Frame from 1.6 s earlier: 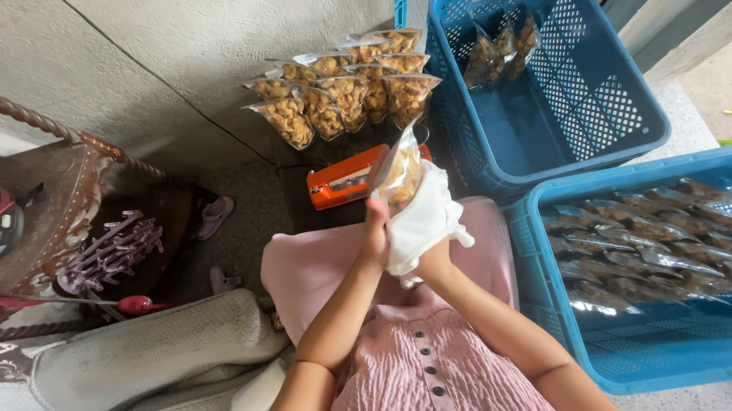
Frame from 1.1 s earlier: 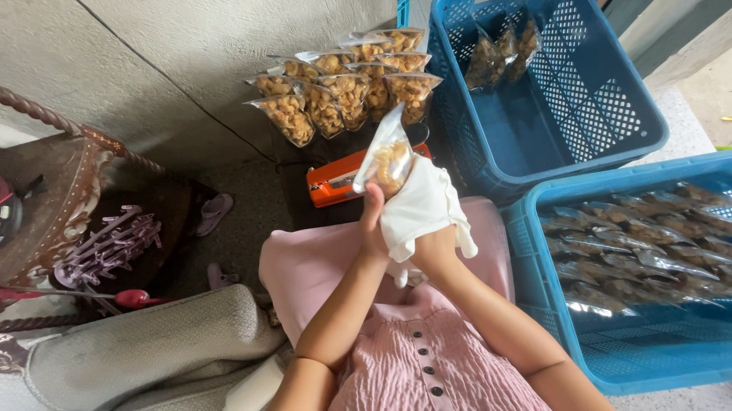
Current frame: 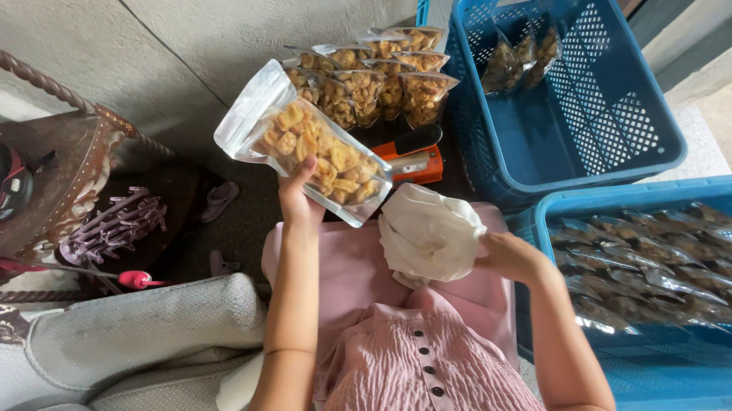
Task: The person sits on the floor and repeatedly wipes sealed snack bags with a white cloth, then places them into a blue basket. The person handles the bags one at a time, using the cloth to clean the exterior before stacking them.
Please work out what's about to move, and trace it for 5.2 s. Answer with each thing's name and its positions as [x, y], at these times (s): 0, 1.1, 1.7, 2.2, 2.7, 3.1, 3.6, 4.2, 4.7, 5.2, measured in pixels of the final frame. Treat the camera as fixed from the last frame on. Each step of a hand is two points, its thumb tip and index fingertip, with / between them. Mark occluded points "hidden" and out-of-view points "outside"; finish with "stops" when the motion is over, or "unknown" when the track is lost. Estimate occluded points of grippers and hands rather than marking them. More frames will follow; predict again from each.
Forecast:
white cloth: [430, 233] [445, 241] [445, 241] [445, 241] [445, 241] [445, 241] [445, 241] [445, 241] [435, 259] [453, 245]
clear snack bag: [307, 146] [398, 116] [402, 110] stops
clear snack bag: [499, 66] [499, 66] [499, 66] [499, 66] [499, 66] [499, 66] [509, 81] [500, 134] [411, 185] [411, 202]
orange heat sealer: [395, 167] [395, 167] [383, 182] [362, 191] stops
left hand: [308, 161]/[299, 131] [394, 126]/[385, 116] [395, 168]/[388, 166] [400, 145]/[395, 152] [482, 88]/[481, 63] [494, 63]/[491, 52] [505, 64]/[504, 57] [513, 74]/[532, 62] [377, 137]/[396, 128] [387, 150]/[398, 160]
right hand: [472, 262]/[479, 252] [421, 113]/[421, 96] [434, 172]/[436, 163] [457, 161]/[457, 148] [550, 91]/[559, 82] [513, 77]/[516, 68] [530, 64]/[526, 52] [594, 89]/[594, 84] [437, 239]/[448, 222] [474, 260]/[489, 265]

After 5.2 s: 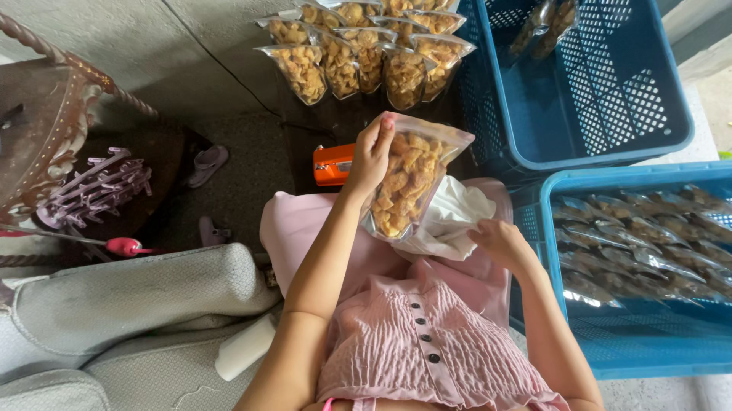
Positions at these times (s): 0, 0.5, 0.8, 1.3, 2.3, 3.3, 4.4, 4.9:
white cloth: [448, 221] [506, 202] [514, 198] [481, 191] [485, 191] [470, 173] [464, 173] [471, 180]
clear snack bag: [409, 176] [417, 196] [421, 193] [419, 205] [400, 224] [397, 220] [407, 202] [392, 188]
left hand: [390, 120]/[401, 131] [409, 136]/[425, 144] [421, 137]/[427, 143] [434, 144]/[434, 144] [434, 162]/[435, 156] [433, 151]/[441, 143] [433, 150]/[436, 144] [401, 124]/[403, 129]
right hand: [469, 236]/[483, 242] [526, 206]/[542, 174] [525, 211]/[520, 183] [471, 175]/[474, 161] [449, 190]/[453, 177] [445, 185]/[446, 166] [437, 168]/[439, 149] [456, 200]/[454, 183]

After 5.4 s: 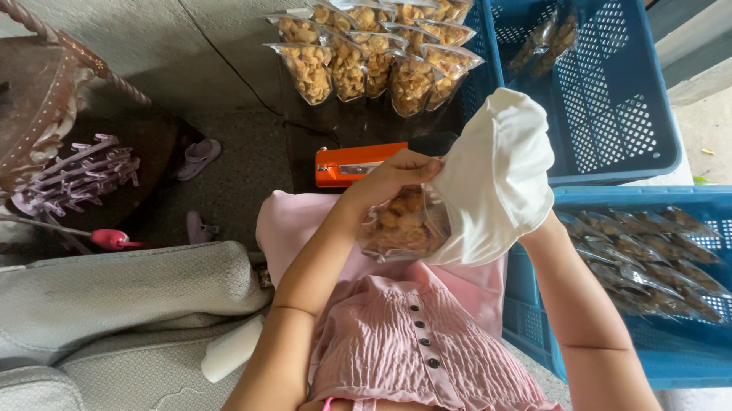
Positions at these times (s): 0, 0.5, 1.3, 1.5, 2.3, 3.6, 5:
white cloth: [498, 177] [486, 183] [509, 215] [495, 203] [487, 199] [471, 225] [581, 207]
clear snack bag: [403, 219] [400, 217] [437, 184] [447, 190] [446, 205] [455, 206] [539, 184]
left hand: [433, 166]/[444, 174] [429, 168]/[440, 178] [421, 137]/[415, 156] [448, 170]/[458, 146] [466, 170]/[466, 165] [490, 175]/[486, 166] [522, 128]/[515, 133]
right hand: [470, 179]/[471, 160] [468, 198]/[466, 181] [501, 197]/[502, 178] [490, 184]/[495, 164] [481, 168]/[479, 160] [499, 178]/[502, 164] [676, 206]/[646, 173]

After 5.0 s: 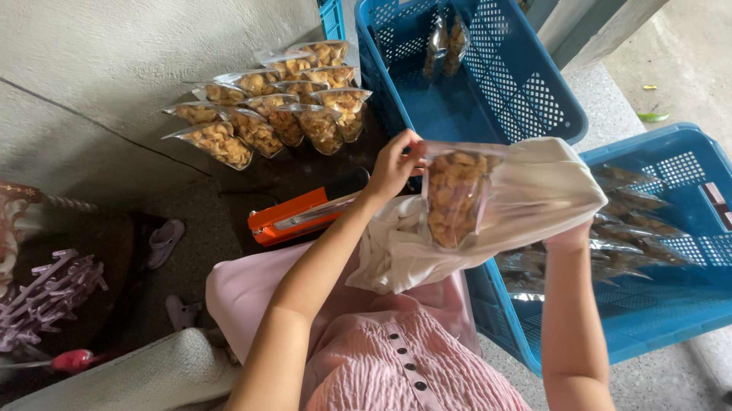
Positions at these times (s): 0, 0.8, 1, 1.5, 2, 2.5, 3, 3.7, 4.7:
white cloth: [503, 205] [448, 248] [451, 249] [436, 242] [429, 227] [418, 228] [411, 235] [409, 244] [402, 238]
clear snack bag: [457, 194] [420, 217] [436, 209] [441, 171] [429, 179] [416, 164] [401, 148] [413, 141] [394, 163]
left hand: [426, 144]/[423, 149] [425, 150]/[426, 149] [439, 160]/[427, 136] [442, 208]/[427, 152] [397, 209]/[426, 188] [396, 203]/[407, 164] [395, 179]/[422, 177] [367, 145]/[357, 131] [377, 169]/[363, 139]
right hand: [584, 187]/[551, 158] [484, 192]/[483, 185] [502, 187]/[492, 189] [473, 192]/[472, 179] [428, 197]/[458, 157] [417, 192]/[435, 159] [402, 203]/[434, 165] [436, 217]/[459, 186] [393, 231]/[410, 194]

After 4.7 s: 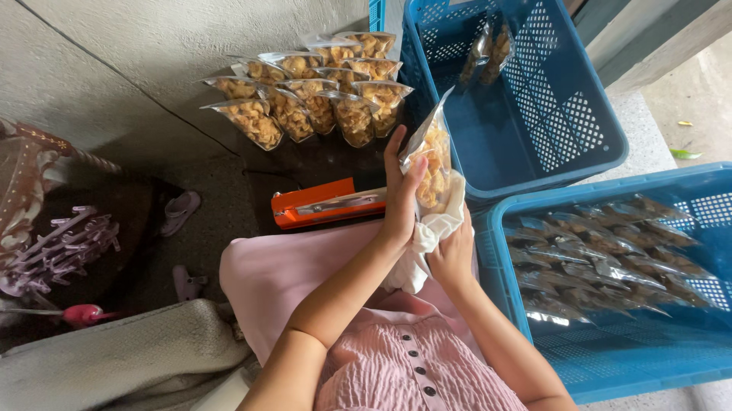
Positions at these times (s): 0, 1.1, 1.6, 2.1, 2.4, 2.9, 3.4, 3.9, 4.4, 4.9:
white cloth: [430, 234] [399, 218] [399, 218] [424, 230] [484, 176] [471, 150] [492, 135] [511, 138] [495, 189] [494, 201]
clear snack bag: [430, 160] [332, 133] [333, 124] stops
clear snack bag: hidden hidden hidden hidden hidden [435, 50] [429, 58] [527, 40] [441, 156] [453, 190]
left hand: [418, 161]/[405, 131] [319, 132]/[313, 127] [357, 152]/[348, 142] [446, 198]/[455, 182] [478, 113]/[469, 115] [461, 45]/[445, 34] [447, 61]/[444, 60] [511, 18]/[517, 15] [497, 168]/[501, 134] [473, 141]/[472, 140]
right hand: [420, 226]/[442, 192] [348, 136]/[352, 119] [386, 136]/[383, 128] [474, 233]/[471, 215] [588, 148]/[573, 128] [566, 108]/[557, 87] [564, 110]/[549, 90] [584, 74]/[579, 53] [496, 175]/[497, 168] [520, 172]/[519, 169]

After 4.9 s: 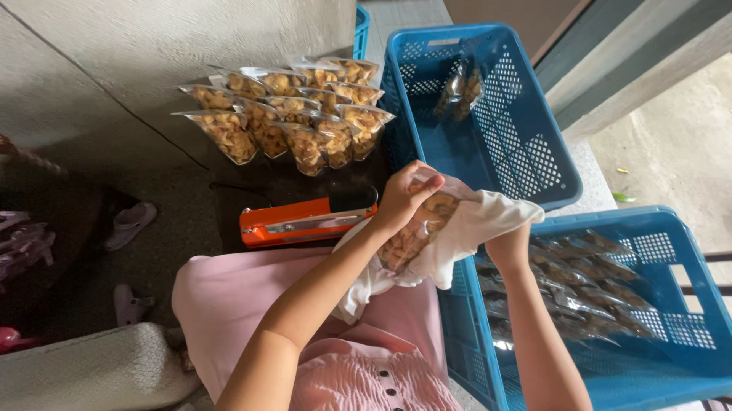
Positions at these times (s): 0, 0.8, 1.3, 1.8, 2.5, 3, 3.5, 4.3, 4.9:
white cloth: [457, 237] [439, 235] [441, 229] [434, 232] [441, 239] [446, 240] [445, 248] [491, 234] [478, 234]
clear snack bag: [419, 226] [407, 241] [407, 253] [401, 258] [407, 261] [416, 245] [417, 238] [433, 228] [405, 228]
left hand: [439, 181]/[438, 179] [440, 198]/[440, 179] [438, 194]/[446, 188] [435, 196]/[444, 189] [436, 192]/[446, 185] [440, 197]/[449, 195] [441, 194]/[454, 194] [435, 185]/[431, 184] [412, 177]/[422, 177]
right hand: [482, 212]/[481, 209] [456, 209]/[460, 187] [453, 218]/[447, 190] [459, 210]/[452, 197] [472, 223]/[465, 205] [470, 233]/[465, 205] [464, 221]/[459, 204] [501, 216]/[499, 203] [490, 210]/[467, 200]

